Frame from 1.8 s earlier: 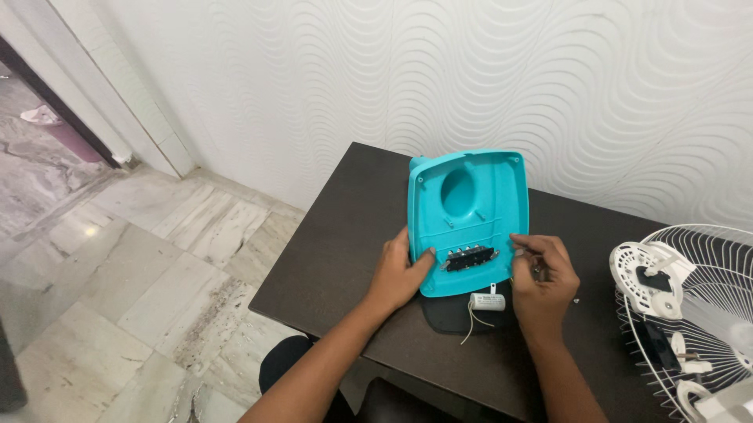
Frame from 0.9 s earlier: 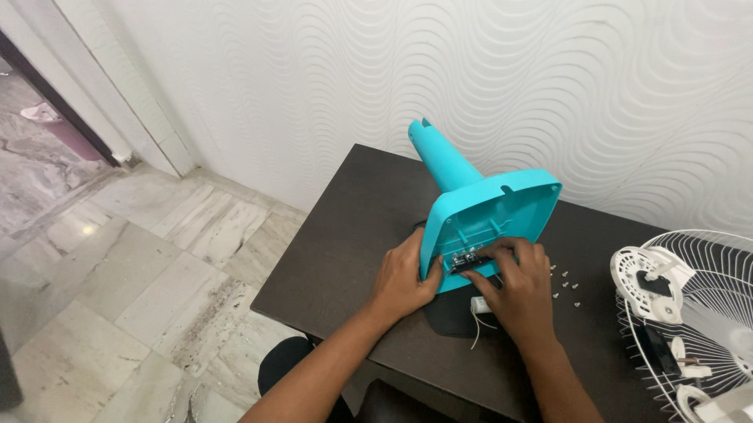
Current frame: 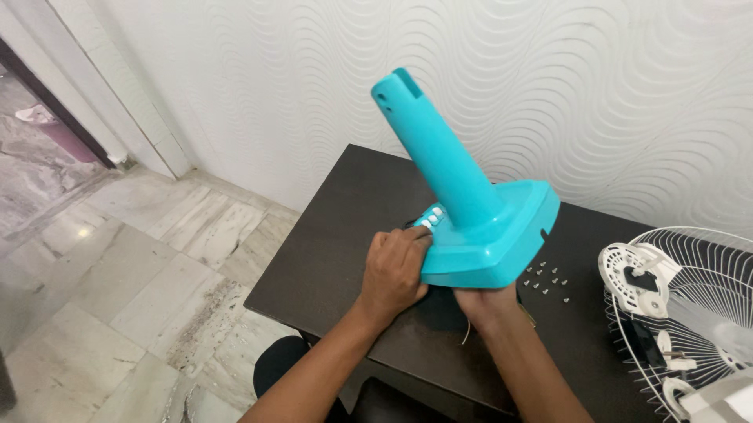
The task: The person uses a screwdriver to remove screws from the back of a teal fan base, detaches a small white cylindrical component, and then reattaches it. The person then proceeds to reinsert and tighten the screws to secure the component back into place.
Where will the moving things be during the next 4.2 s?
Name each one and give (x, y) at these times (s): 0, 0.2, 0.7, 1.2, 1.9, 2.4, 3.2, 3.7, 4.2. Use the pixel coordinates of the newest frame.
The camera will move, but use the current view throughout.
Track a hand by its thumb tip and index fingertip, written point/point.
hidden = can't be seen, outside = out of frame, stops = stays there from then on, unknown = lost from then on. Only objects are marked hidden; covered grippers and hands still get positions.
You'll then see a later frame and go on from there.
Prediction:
teal fan base: (480, 226) (481, 238) (485, 246) (486, 246) (436, 195) (438, 184) (456, 201) (469, 203) (480, 199)
left hand: (422, 257)/(429, 239) (435, 257)/(440, 243) (450, 270)/(457, 258) (463, 278)/(469, 267) (384, 230)/(387, 213) (412, 218)/(394, 192) (425, 232)/(414, 209) (432, 230)/(427, 212) (446, 222)/(440, 200)
right hand: (496, 223)/(475, 210) (483, 226)/(457, 214) (489, 229)/(458, 214) (504, 234)/(472, 218) (458, 232)/(440, 217) (524, 231)/(515, 211) (553, 256)/(541, 234) (571, 246)/(584, 227) (512, 259)/(526, 260)

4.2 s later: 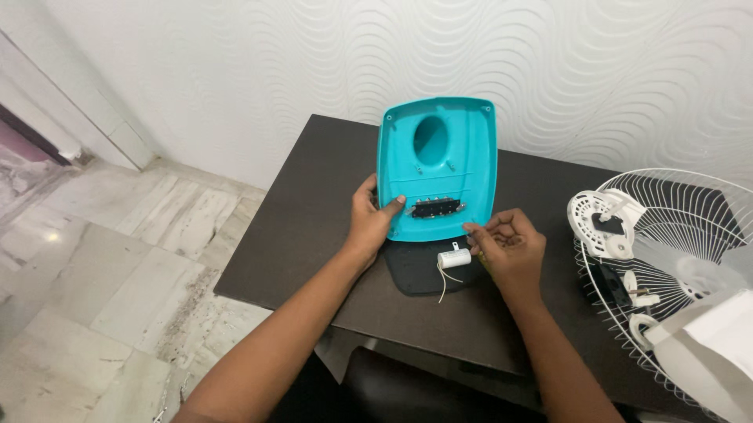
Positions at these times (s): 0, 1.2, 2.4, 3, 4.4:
small metal screw: hidden (480, 216) (427, 221) stops
left hand: (406, 195)/(399, 173) (402, 222)/(393, 175) (410, 224)/(394, 180) stops
right hand: (471, 225)/(484, 225) (477, 221)/(480, 211) (432, 229)/(433, 215) stops

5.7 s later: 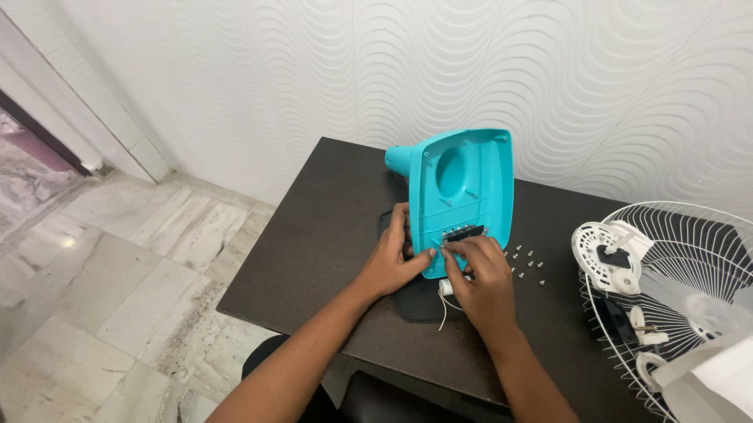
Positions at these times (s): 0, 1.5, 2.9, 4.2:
yellow-handled screwdriver: hidden (481, 287) (473, 262) (472, 264)
right hand: (444, 255)/(448, 247) (471, 302)/(487, 283) (496, 276)/(499, 269) (471, 273)/(484, 262)

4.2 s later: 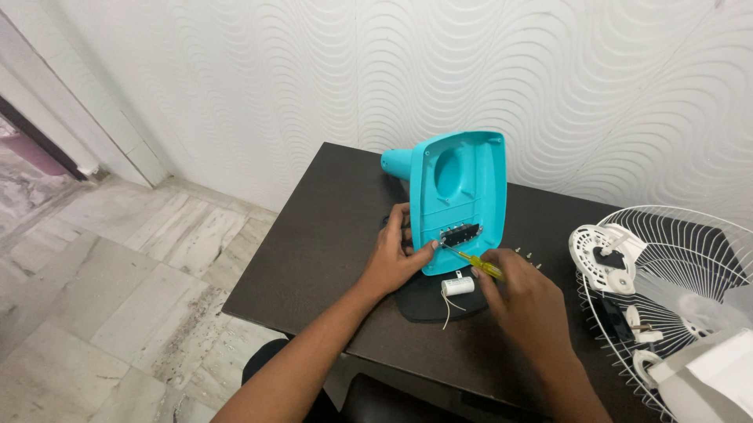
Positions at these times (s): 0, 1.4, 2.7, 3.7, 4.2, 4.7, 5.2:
teal fan base: (455, 200) (456, 202) (457, 204) (456, 208) (456, 207) (451, 212) (443, 212)
yellow-handled screwdriver: (478, 263) (479, 262) (474, 262) (471, 264) (465, 262) (449, 263) (456, 272)
left hand: (436, 241)/(420, 208) (437, 244)/(421, 208) (442, 249)/(425, 211) (439, 242)/(426, 216) (438, 241)/(424, 219) (425, 233)/(417, 202) (417, 227)/(417, 211)
right hand: (477, 272)/(489, 260) (471, 269)/(489, 257) (466, 268)/(484, 269) (460, 271)/(474, 263) (459, 271)/(466, 261) (453, 277)/(457, 268) (443, 275)/(449, 273)

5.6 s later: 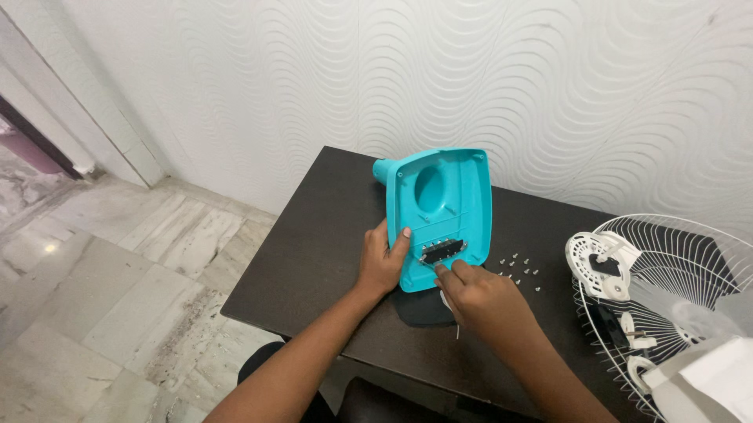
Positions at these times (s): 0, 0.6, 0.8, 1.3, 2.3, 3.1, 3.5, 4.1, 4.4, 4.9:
yellow-handled screwdriver: (433, 268) (454, 281) (454, 284) (493, 262) (481, 261) (490, 268) (535, 262) (476, 278) (466, 285) (486, 285)
white cylindrical capacitor with wires: (445, 298) (445, 298) (445, 298) (445, 298) (445, 298) (445, 298) (445, 298) (458, 289) (457, 286) (480, 268)
left hand: (410, 228)/(410, 235) (410, 228)/(409, 239) (407, 227)/(410, 233) (399, 225)/(393, 206) (409, 233)/(412, 223) (409, 235)/(411, 226) (404, 223)/(403, 213) (390, 216)/(356, 185) (401, 219)/(371, 182) (407, 221)/(397, 188)
right hand: (439, 287)/(440, 268) (440, 279)/(442, 277) (439, 282)/(438, 274) (487, 263)/(489, 251) (481, 265)/(483, 255) (491, 261)/(487, 257) (527, 262)/(524, 258) (455, 289)/(468, 278) (442, 302)/(460, 279) (465, 282)/(482, 255)

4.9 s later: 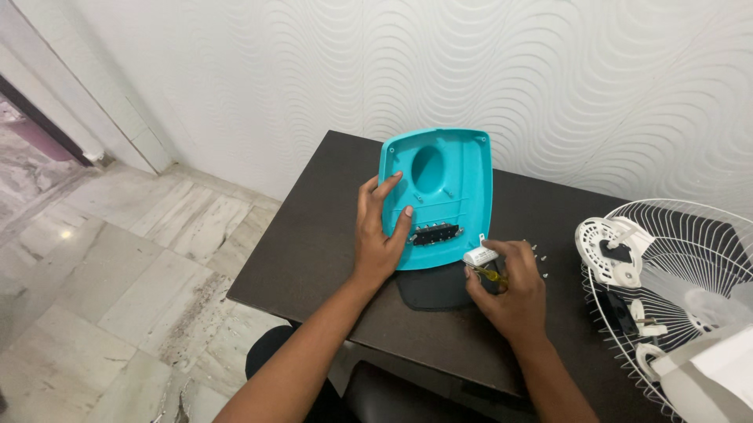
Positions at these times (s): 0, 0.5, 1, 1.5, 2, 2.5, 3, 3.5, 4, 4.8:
yellow-handled screwdriver: (489, 274) (486, 277) (473, 267) (486, 267) (506, 259) (504, 261) (506, 261) (502, 259) (505, 262) (524, 278)
white cylindrical capacitor with wires: (480, 255) (475, 252) (464, 246) (464, 243) (468, 243) (464, 225) (459, 220) (455, 219) (454, 225) (450, 228)
left hand: (409, 208)/(399, 174) (402, 227)/(398, 191) (444, 262)/(464, 226) (454, 258)/(462, 228) (458, 251)/(463, 233) (467, 238)/(462, 212) (460, 233)/(460, 202) (456, 231)/(452, 213) (448, 237)/(452, 219) (446, 245)/(456, 219)
right hand: (468, 271)/(486, 243) (464, 270)/(485, 236) (452, 264)/(481, 237) (460, 255)/(474, 236) (488, 241)/(485, 230) (484, 240)/(481, 237) (487, 238)/(479, 239) (482, 239)/(479, 241) (483, 240)/(479, 245) (605, 229)/(589, 222)

